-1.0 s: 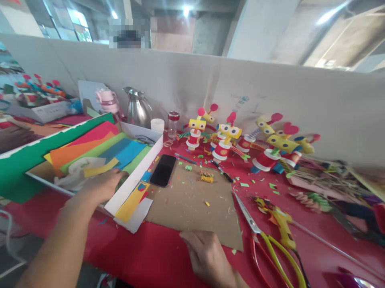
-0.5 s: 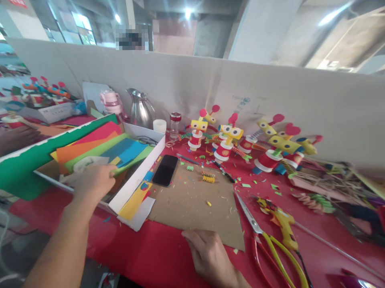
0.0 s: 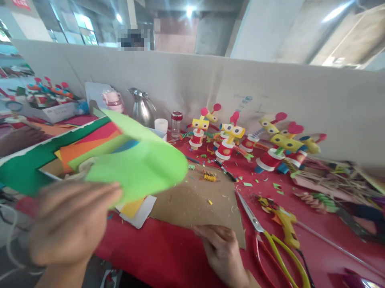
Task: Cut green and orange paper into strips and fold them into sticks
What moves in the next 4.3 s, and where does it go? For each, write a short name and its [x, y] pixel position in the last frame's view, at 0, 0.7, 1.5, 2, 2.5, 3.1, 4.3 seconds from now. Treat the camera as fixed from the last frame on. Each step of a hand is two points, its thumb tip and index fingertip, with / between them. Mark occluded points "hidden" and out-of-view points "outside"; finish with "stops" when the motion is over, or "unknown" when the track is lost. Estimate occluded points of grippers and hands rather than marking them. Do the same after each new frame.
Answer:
light green paper sheet: [140, 164] [194, 247] [198, 227] [198, 235] stops
left hand: [109, 200]/[119, 190] [139, 272]/[153, 276] [165, 198]/[167, 185] [167, 210]/[167, 197] [166, 208]/[169, 204] [166, 216]/[172, 209] [185, 238]/[189, 213]
right hand: [204, 231]/[194, 230] outside/[233, 263] [244, 248]/[235, 228] [248, 259]/[241, 240] [248, 254]/[240, 237] [242, 262]/[219, 238] outside/[217, 254]

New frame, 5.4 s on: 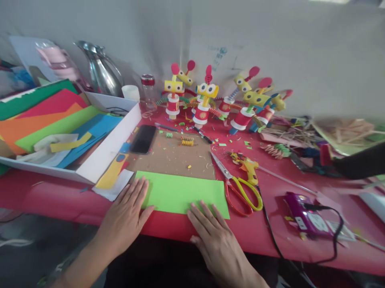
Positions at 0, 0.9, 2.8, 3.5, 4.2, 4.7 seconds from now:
light green paper sheet: [180, 194] [173, 167] [160, 138] [156, 122] stops
left hand: [153, 209]/[147, 182] [160, 167]/[159, 164] [156, 127]/[157, 125] [159, 127]/[159, 125] [157, 127]/[158, 124] [156, 127]/[156, 123]
right hand: [199, 232]/[187, 212] [217, 204]/[213, 201] unknown

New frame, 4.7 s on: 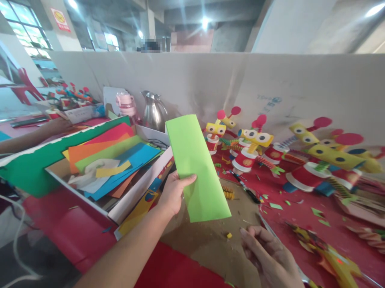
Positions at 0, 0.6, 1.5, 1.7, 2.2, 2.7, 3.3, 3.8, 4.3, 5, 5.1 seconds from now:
light green paper sheet: [197, 167] [200, 169] [187, 166] [190, 178] [192, 174] [191, 166] [195, 169] [169, 160] stops
scissors with red and yellow handles: [302, 277] [302, 277] [300, 278] [300, 277] [331, 283] [304, 250] [240, 222] [233, 241] [238, 238] stops
left hand: [199, 176]/[198, 167] [201, 178]/[200, 172] [193, 169]/[186, 162] [192, 174]/[188, 168] [196, 173]/[190, 165] [196, 170]/[189, 162] [202, 179]/[199, 170] [173, 161]/[171, 152] [173, 162]/[172, 155] stops
right hand: [243, 230]/[246, 240] [255, 227]/[249, 222] outside/[306, 284] outside/[311, 281] outside [294, 261]/[289, 232] [229, 226]/[234, 211] [262, 261]/[225, 249] [272, 269]/[230, 250] [274, 257]/[230, 242] [275, 257]/[229, 241]

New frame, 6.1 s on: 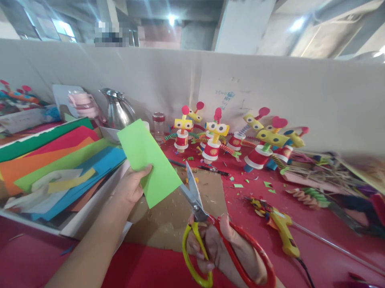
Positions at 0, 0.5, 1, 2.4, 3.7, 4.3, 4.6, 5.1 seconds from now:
light green paper sheet: [149, 162] [153, 162] [163, 167] [174, 183] [179, 209] [172, 188] [169, 182] [176, 183]
scissors with red and yellow handles: [202, 216] [202, 214] [203, 214] [209, 211] [218, 208] [216, 204] [219, 200] [224, 198]
left hand: [155, 166]/[151, 159] [160, 169]/[156, 162] [169, 175]/[166, 164] [168, 182]/[174, 177] [160, 167]/[175, 171] [175, 181]/[175, 174] [172, 180]/[173, 171] [180, 189]/[181, 181]
right hand: [224, 212]/[196, 227] [225, 212]/[199, 234] [224, 211]/[193, 221] [236, 211]/[192, 205] [200, 223]/[202, 203] [200, 219]/[204, 201] [201, 215]/[204, 200] [205, 210]/[209, 199]

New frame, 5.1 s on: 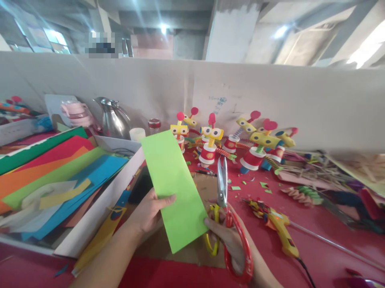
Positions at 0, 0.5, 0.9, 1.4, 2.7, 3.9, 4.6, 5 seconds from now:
light green paper sheet: [174, 190] [147, 174] [144, 173] [139, 170] [146, 168] [167, 184] [179, 200] [179, 198]
scissors with red and yellow handles: [223, 202] [212, 208] [203, 224] [199, 230] [199, 226] hidden [218, 212] [212, 214]
left hand: [179, 196]/[179, 187] [153, 178]/[151, 170] [149, 176]/[148, 168] [144, 173]/[144, 165] [156, 178]/[156, 173] [171, 194]/[173, 187] [181, 209]/[186, 198] [170, 182]/[172, 179]
right hand: [205, 216]/[208, 204] [210, 213]/[198, 208] [217, 219]/[189, 223] [214, 222]/[184, 229] [219, 219]/[186, 228] unknown

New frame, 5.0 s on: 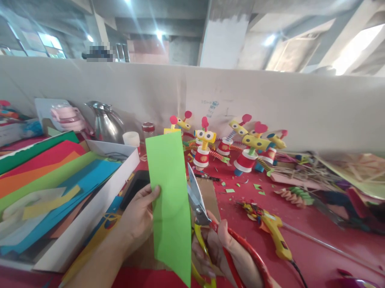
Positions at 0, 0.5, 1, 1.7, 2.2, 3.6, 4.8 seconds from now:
light green paper sheet: [171, 203] [165, 195] [163, 197] [166, 200] [162, 190] [158, 240] [167, 247]
light green paper half-sheet: hidden hidden hidden [136, 157] [83, 159] [120, 172] [120, 172]
scissors with red and yellow handles: [203, 219] [219, 212] [226, 220] [226, 223] stops
left hand: [161, 187]/[164, 184] [157, 185]/[159, 181] [158, 189]/[157, 182] [156, 184]/[150, 176] [106, 170]/[99, 175] [175, 263]/[193, 253] [153, 286]/[172, 268]
right hand: [223, 219]/[192, 234] [215, 216]/[214, 223] [231, 230]/[228, 223] [179, 229]/[187, 203] [214, 244]/[194, 221] outside [245, 248]/[243, 229]

